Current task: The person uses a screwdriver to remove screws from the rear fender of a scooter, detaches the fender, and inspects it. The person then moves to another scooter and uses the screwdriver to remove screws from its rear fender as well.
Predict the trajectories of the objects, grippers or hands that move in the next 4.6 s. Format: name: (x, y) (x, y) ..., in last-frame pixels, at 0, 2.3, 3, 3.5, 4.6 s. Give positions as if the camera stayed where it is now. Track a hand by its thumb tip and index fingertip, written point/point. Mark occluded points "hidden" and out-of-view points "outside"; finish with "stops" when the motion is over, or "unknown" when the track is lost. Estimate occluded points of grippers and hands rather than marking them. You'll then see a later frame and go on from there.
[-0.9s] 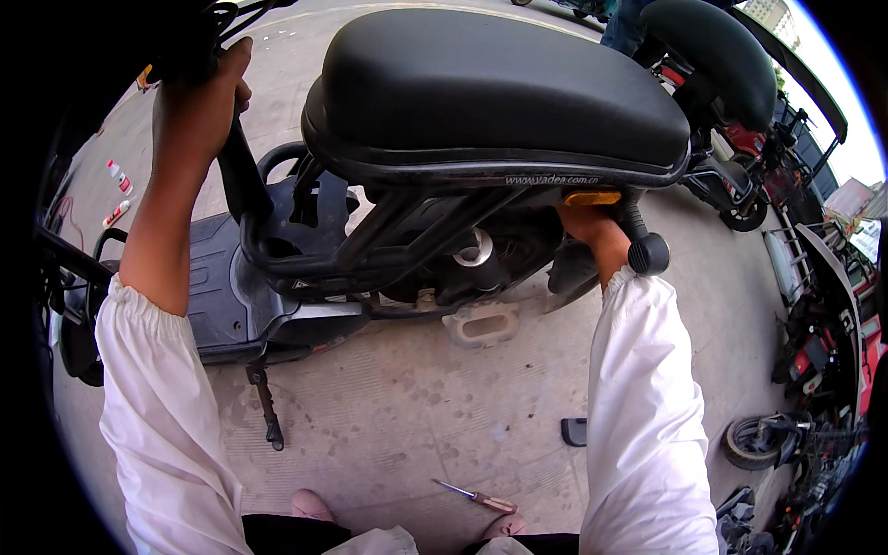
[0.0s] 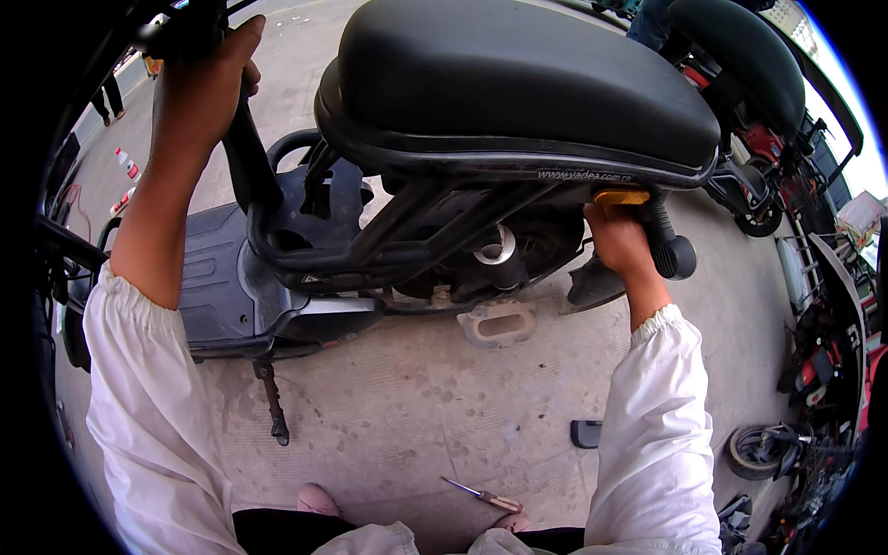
curved dusty grey-black plastic fender: hidden (606, 349) (588, 347) (606, 431) (557, 498)
left hand: (261, 24)/(243, 69) (258, 79)/(252, 76) (228, 91)/(226, 108) (243, 53)/(231, 94) outside/(397, 479)
right hand: (588, 212)/(592, 201) (649, 416)/(637, 416) (633, 388)/(624, 387) (620, 516)/(624, 501) outside

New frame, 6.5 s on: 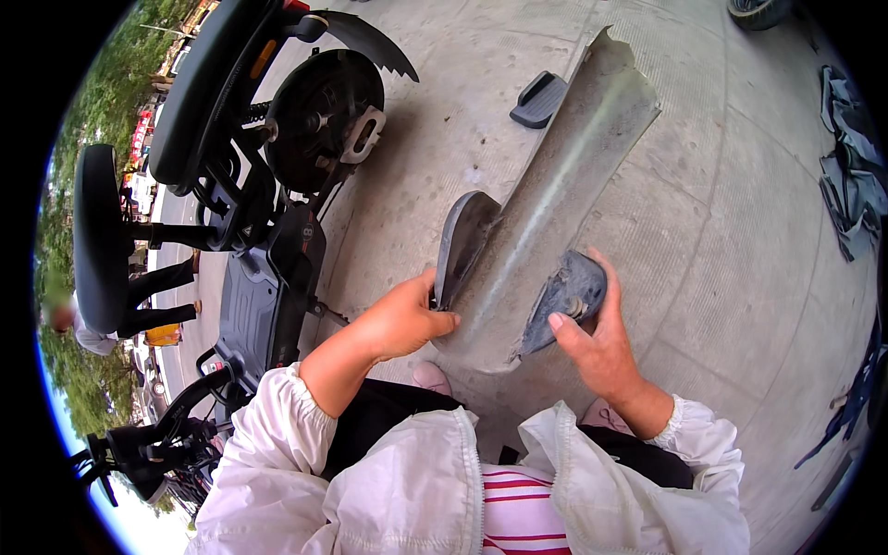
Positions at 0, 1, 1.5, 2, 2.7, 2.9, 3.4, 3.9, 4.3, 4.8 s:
curved dusty grey-black plastic fender: (534, 222) (566, 194) (558, 201) (540, 197) (523, 212) (523, 199) (542, 177) (532, 180) (515, 178) (479, 168)
left hand: (460, 316)/(468, 286) (408, 278)/(434, 222) (447, 296)/(437, 236) (441, 297)/(432, 247) (433, 294)/(435, 292) (431, 290)/(439, 282) (441, 283)/(455, 273) (438, 276)/(452, 259) (427, 267)/(443, 250) (418, 259)/(436, 248)
right hand: (555, 320)/(594, 251) (542, 345)/(579, 253) (538, 339)/(570, 266) (532, 345)/(561, 273) (536, 344)/(565, 266) (541, 342)/(571, 260) (531, 356)/(596, 240) (513, 379)/(596, 249) (515, 376)/(568, 259) (513, 381)/(537, 265)

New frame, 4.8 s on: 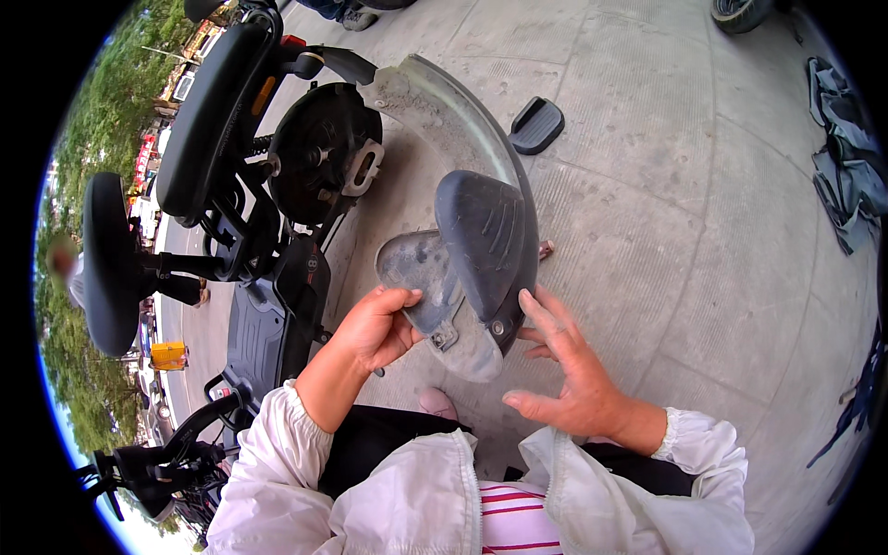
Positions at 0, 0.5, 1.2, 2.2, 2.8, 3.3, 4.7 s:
curved dusty grey-black plastic fender: (472, 201) (526, 197) (513, 202) (524, 192) (525, 193) (528, 195) (520, 198)
left hand: (418, 290)/(435, 279) (469, 330)/(446, 265) (480, 375)/(449, 277) (463, 345)/(468, 320) (468, 342)/(474, 324) (459, 355)/(467, 329) (461, 361)/(472, 306)
right hand: (512, 403)/(530, 292) (535, 363)/(540, 316) (534, 359)/(523, 346) (527, 375)/(553, 301) (525, 376)/(558, 297) (528, 378)/(558, 302) (543, 357)/(551, 315)

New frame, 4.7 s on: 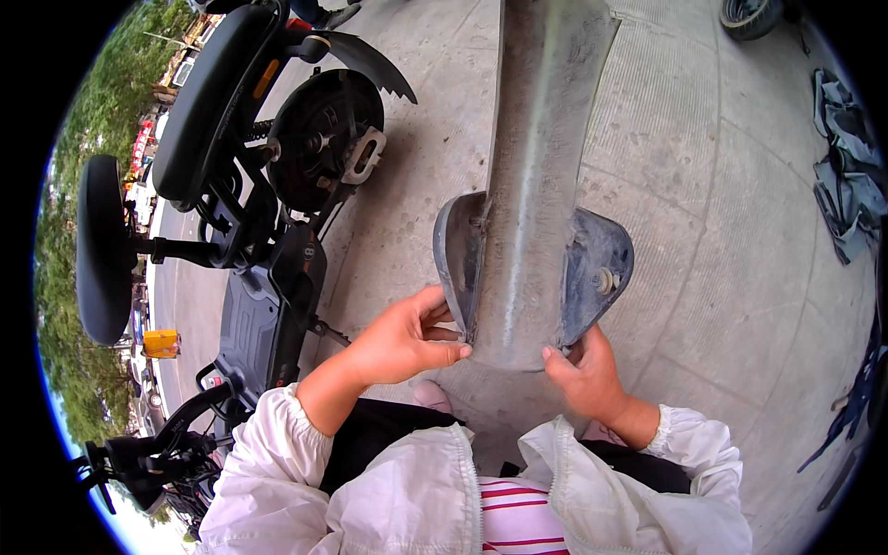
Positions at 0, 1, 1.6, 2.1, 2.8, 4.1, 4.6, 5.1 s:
curved dusty grey-black plastic fender: (527, 191) (540, 198) (548, 200) (546, 201) (546, 200) (526, 208) (607, 219) (734, 270)
left hand: (463, 354)/(474, 298) (480, 376)/(479, 275) (480, 373)/(477, 275) (467, 364)/(473, 275) (479, 367)/(469, 277) (479, 351)/(463, 272) (481, 366)/(479, 292) (488, 361)/(489, 298)
right hand: (545, 352)/(553, 311) (550, 347)/(535, 317) (548, 347)/(536, 314) (547, 347)/(536, 315) (548, 345)/(538, 316) (547, 348)/(543, 319) (620, 321)/(617, 306) (698, 329)/(697, 315)

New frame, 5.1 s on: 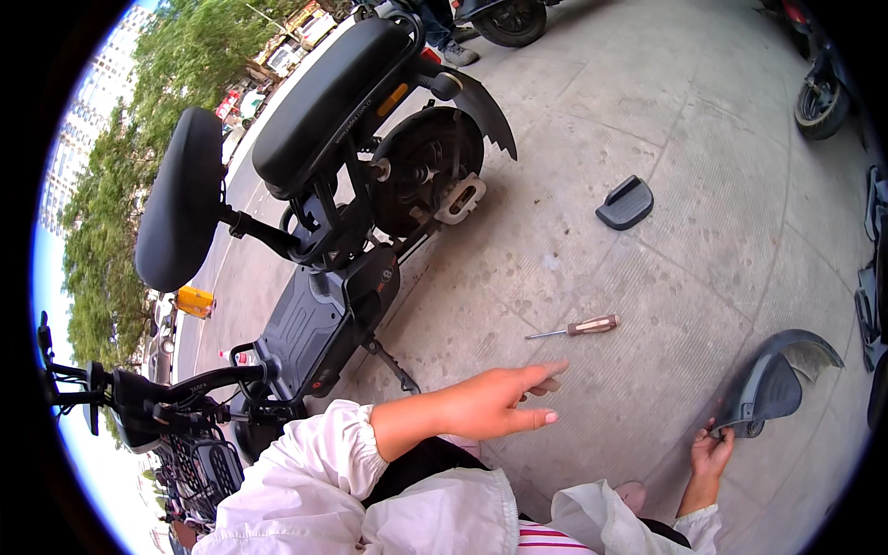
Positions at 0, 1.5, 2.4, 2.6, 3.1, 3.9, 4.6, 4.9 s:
left hand: (552, 419)/(563, 364) (552, 418)/(566, 377) (551, 419)/(562, 380) (547, 421)/(559, 382) (551, 422)/(563, 382) (520, 394)/(519, 355) (541, 401)/(526, 386) (515, 410)/(525, 369)
right hand: (726, 424)/(728, 410) (702, 435)/(675, 426) (671, 433)/(654, 431) (665, 433)/(650, 431) (661, 432)/(648, 431) (674, 414)/(662, 412) (674, 413)/(662, 412) (665, 424)/(651, 423)

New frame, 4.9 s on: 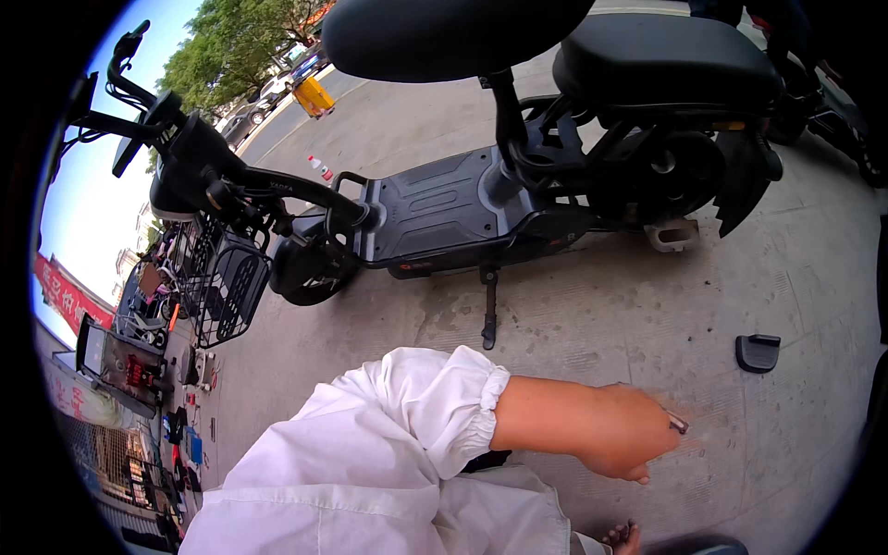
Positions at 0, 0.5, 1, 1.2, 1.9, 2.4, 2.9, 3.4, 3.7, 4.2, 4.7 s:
left hand: (641, 477)/(662, 445) (646, 463)/(684, 416) (639, 385)/(657, 362) (604, 428)/(624, 400) unknown
right hand: (630, 524)/(621, 514) (653, 531)/(649, 526) (716, 549)/(709, 537) (651, 545)/(643, 539) unknown

